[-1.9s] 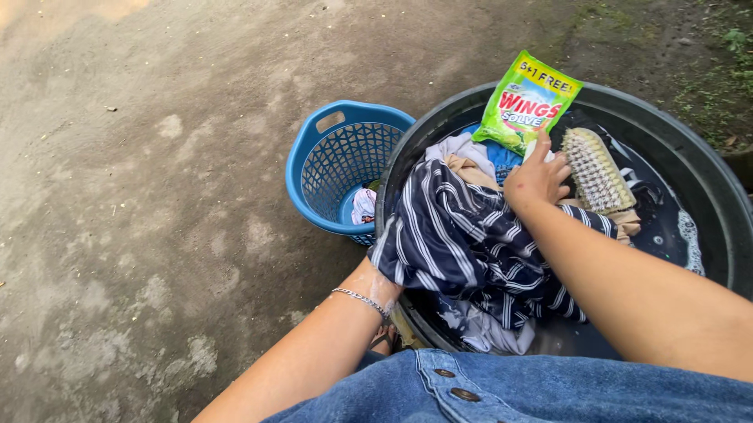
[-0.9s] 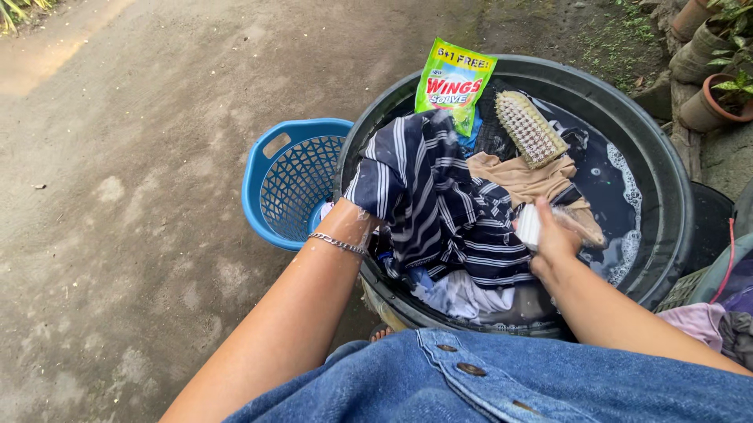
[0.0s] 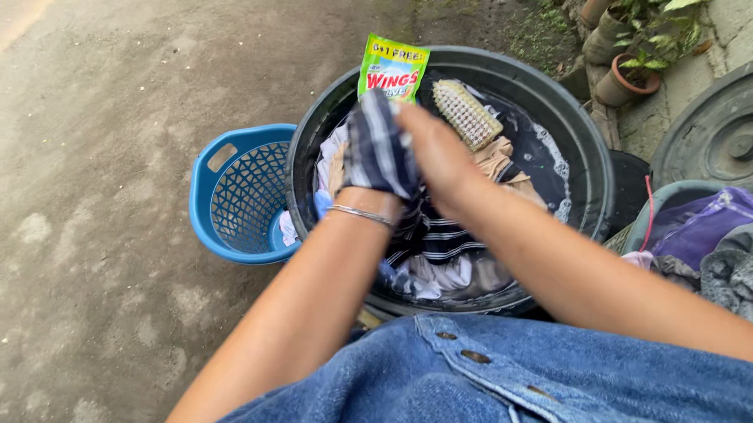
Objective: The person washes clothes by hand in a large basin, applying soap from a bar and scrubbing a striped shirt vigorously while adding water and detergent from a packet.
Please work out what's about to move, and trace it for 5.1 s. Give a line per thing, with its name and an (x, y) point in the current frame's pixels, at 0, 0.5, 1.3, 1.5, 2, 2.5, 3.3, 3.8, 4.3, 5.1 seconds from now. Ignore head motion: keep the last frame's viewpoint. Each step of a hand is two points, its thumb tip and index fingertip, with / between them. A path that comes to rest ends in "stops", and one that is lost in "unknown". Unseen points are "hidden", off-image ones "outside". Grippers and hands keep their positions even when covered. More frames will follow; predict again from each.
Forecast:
navy shirt with white stripes: (394, 176) (423, 176) (435, 183) (397, 199) (422, 193) (405, 198) (392, 207) (427, 189) (434, 189) (441, 196)
white soap bar: hidden hidden hidden (401, 144) (418, 171) (435, 197) (440, 211) hidden hidden hidden
left hand: (380, 88)/(416, 109) (460, 141)/(445, 116) (472, 151)/(460, 143) (421, 147)/(413, 147) (465, 162)/(456, 167) (415, 133)/(421, 140) (414, 161)/(427, 162) (449, 182)/(457, 175) (454, 163)/(463, 155) (463, 172)/(472, 160)
right hand: (404, 111)/(382, 117) (425, 100)/(403, 115) (433, 104)/(416, 125) (412, 146)/(397, 137) (433, 122)/(414, 138) (410, 149)/(406, 169) (403, 159)/(401, 172) (454, 121)/(429, 128) (436, 99)/(414, 114) (448, 106)/(431, 126)

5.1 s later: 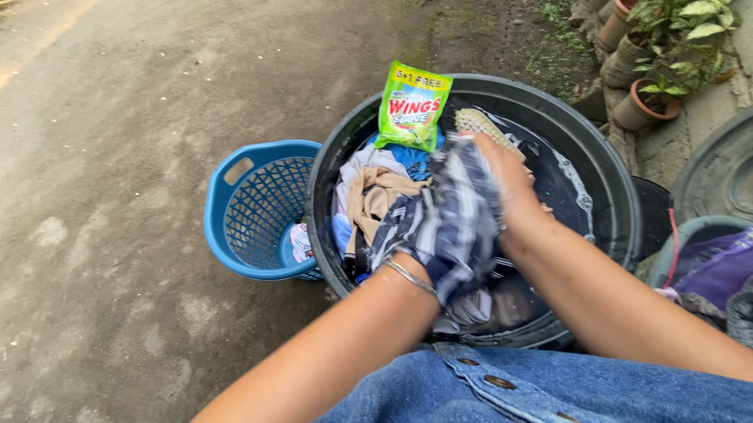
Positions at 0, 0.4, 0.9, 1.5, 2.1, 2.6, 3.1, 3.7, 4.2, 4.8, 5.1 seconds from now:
navy shirt with white stripes: (453, 221) (451, 217) (422, 219) (408, 230) (385, 150) (426, 228) (433, 228) (433, 216) (463, 222) (444, 125) (439, 225)
white soap bar: hidden hidden (444, 163) (434, 176) hidden hidden hidden hidden hidden hidden hidden
left hand: (476, 199)/(486, 187) (482, 191)/(492, 178) (464, 175)/(466, 161) (457, 200)/(462, 182) (396, 102)/(389, 46) (420, 159)/(432, 152) (415, 156)/(422, 160) (411, 155)/(428, 155) (458, 167)/(467, 173) (412, 100)/(416, 91) (490, 191)/(499, 188)
right hand: (464, 133)/(446, 152) (469, 133)/(447, 144) (452, 167)/(434, 161) (434, 174)/(418, 135) (470, 85)/(437, 98) (367, 180)/(378, 187) (429, 144)/(438, 145) (388, 172)/(401, 184) (458, 136)/(461, 145) (528, 158)/(530, 128) (394, 178)/(403, 181)

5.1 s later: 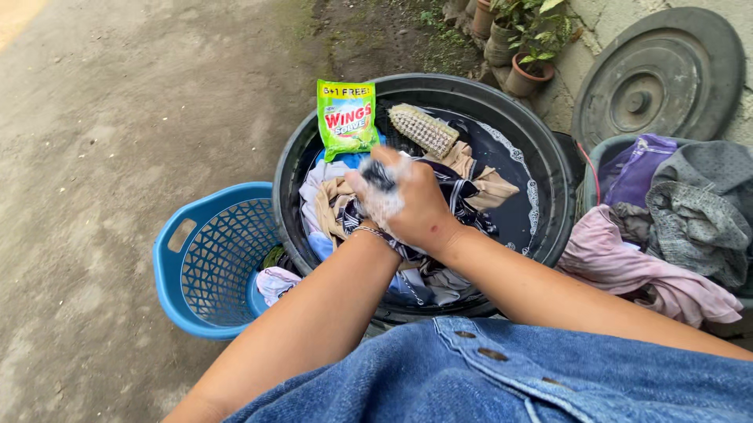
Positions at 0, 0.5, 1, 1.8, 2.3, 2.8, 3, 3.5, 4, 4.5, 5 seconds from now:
navy shirt with white stripes: (406, 206) (413, 221) (423, 160) (446, 209) (423, 246) (429, 252) (433, 254) (401, 201) (425, 255) (403, 228) (432, 240)
left hand: (436, 168)/(442, 163) (429, 157)/(445, 161) (297, 110)/(337, 92) (391, 156)/(418, 171) (396, 218)/(389, 230) (396, 240)/(395, 244) (400, 233)/(396, 239) (310, 128)/(334, 138) (385, 182)/(396, 181) (375, 159)/(382, 160) (403, 186)/(419, 185)
right hand: (359, 170)/(366, 172) (399, 181)/(412, 178) (463, 97)/(445, 102) (446, 144)/(447, 147) (427, 223)/(439, 207) (434, 225)/(448, 206) (435, 217)/(450, 202) (462, 180)/(458, 173) (387, 178)/(389, 185) (391, 189)/(389, 190) (346, 207)/(348, 199)

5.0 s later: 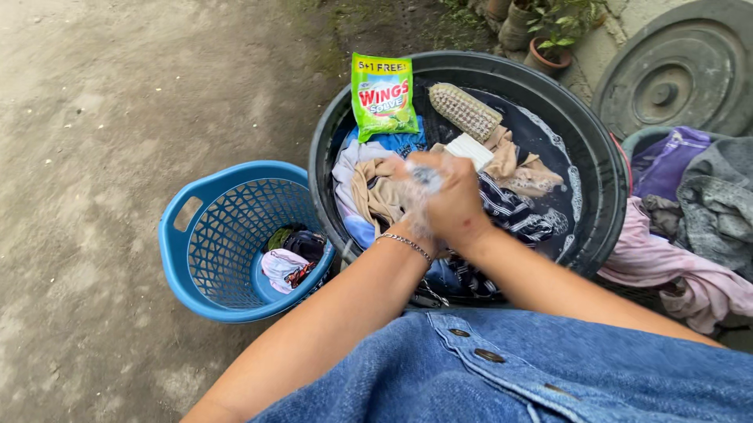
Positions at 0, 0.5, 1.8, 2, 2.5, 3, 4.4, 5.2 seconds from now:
navy shirt with white stripes: (488, 217) (473, 214) (478, 176) (454, 198) (472, 197) (456, 215) (435, 220) (426, 222)
scrub brush: (465, 110) (465, 110) (465, 110) (465, 110) (469, 106) (482, 97) (458, 198) (473, 180)
left hand: (452, 160)/(470, 160) (460, 135)/(477, 142) (467, 126)/(482, 131) (403, 161)/(412, 171) (431, 191)/(436, 190) (417, 207)/(419, 221) (373, 192)/(368, 192) (345, 195)/(344, 197)
right hand: (408, 177)/(410, 169) (460, 140)/(460, 133) (516, 90)/(517, 108) (498, 87)/(502, 89) (470, 115)/(479, 103) (479, 83)/(463, 72) (464, 215)/(459, 202) (458, 205)/(455, 186)

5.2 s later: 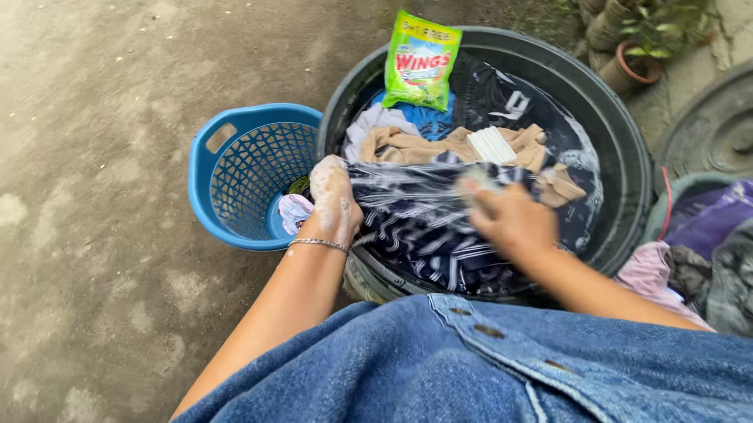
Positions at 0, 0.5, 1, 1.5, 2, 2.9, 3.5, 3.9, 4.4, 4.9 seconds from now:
navy shirt with white stripes: (429, 221) (428, 218) (433, 221) (443, 204) (468, 226) (415, 179) (470, 230) (482, 228) (451, 213) (447, 215)
scrub brush: (480, 194) (519, 193) (524, 167) (575, 158) stops
left hand: (356, 172)/(356, 175) (328, 155)/(338, 165) (330, 168)/(330, 173) (395, 109)/(416, 105) (432, 136)/(452, 151) (325, 61)/(325, 58) (468, 179)/(490, 186) (486, 157)/(496, 159) (427, 205)/(417, 207) (417, 209)/(414, 208)
right hand: (460, 215)/(464, 194) (494, 201)/(494, 172) (504, 187)/(532, 164) (465, 219)/(460, 176) (469, 201)/(470, 140) (490, 211)/(496, 190) (441, 168)/(446, 167) (485, 155)/(491, 162) (469, 206)/(475, 175) (466, 205)/(474, 171)

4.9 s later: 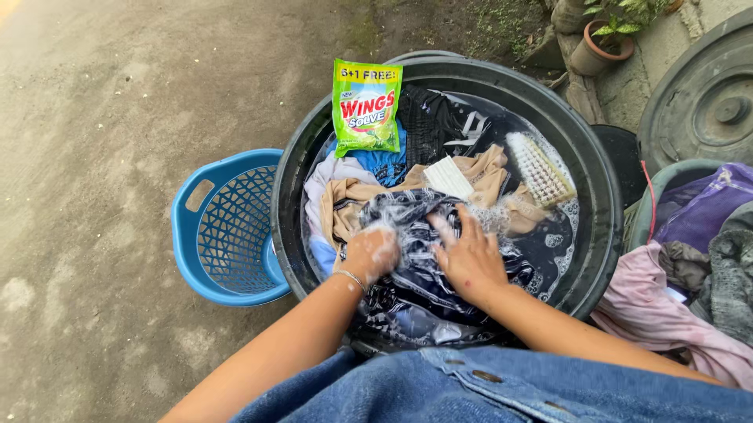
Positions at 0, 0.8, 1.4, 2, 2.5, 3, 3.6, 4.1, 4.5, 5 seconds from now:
navy shirt with white stripes: (421, 253) (408, 201) (413, 279) (426, 284) (407, 295) (411, 297) (423, 269) (390, 274) (400, 288) (417, 289)
left hand: (393, 247)/(391, 245) (273, 143)/(313, 148) (397, 176)/(417, 174) (411, 183)/(428, 185) (399, 173)/(413, 175) (405, 180)/(417, 184) (419, 166)/(404, 171) (370, 162)/(418, 163) (368, 167)/(408, 169) (389, 183)/(419, 186)
right hand: (433, 247)/(435, 209) (470, 176)/(461, 141) (364, 233)/(364, 219) (375, 199)/(379, 210) (355, 242)/(353, 228) (375, 217)/(369, 217) (408, 222)/(409, 202) (368, 203)/(373, 189) (363, 225)/(367, 212) (357, 213)/(356, 209)

